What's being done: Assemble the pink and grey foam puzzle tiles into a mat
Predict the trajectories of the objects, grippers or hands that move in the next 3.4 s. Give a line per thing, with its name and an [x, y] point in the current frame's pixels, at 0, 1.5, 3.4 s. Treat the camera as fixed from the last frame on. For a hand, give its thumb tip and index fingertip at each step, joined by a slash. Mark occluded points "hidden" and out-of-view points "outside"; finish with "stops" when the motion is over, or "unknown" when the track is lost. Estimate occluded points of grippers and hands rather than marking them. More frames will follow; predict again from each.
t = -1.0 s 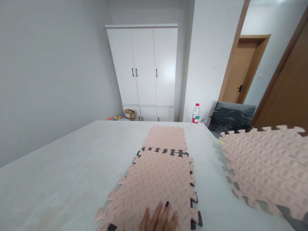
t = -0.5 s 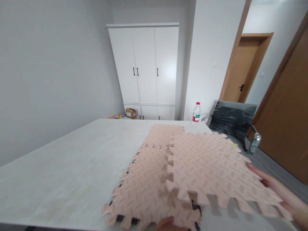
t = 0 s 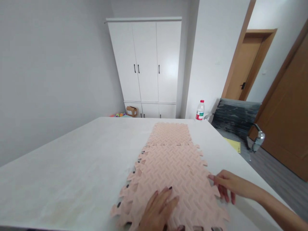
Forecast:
pink foam puzzle tile: [170, 133] [142, 135] [175, 175]
left hand: [180, 227]/[178, 202] [170, 208]/[178, 199] outside/[251, 226]
right hand: [209, 178]/[217, 194] [181, 142]/[175, 138] [240, 198]/[240, 211]

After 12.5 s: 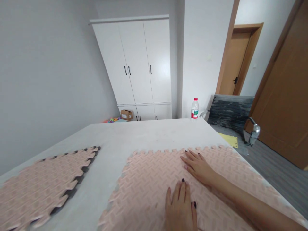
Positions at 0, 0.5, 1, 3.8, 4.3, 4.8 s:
pink foam puzzle tile: [48, 181] [48, 181] [48, 181] hidden [197, 135] [195, 135]
left hand: [190, 203]/[189, 185] [192, 202]/[190, 184] [189, 223]/[195, 199] unknown
right hand: [185, 167]/[181, 158] [182, 163]/[180, 151] unknown

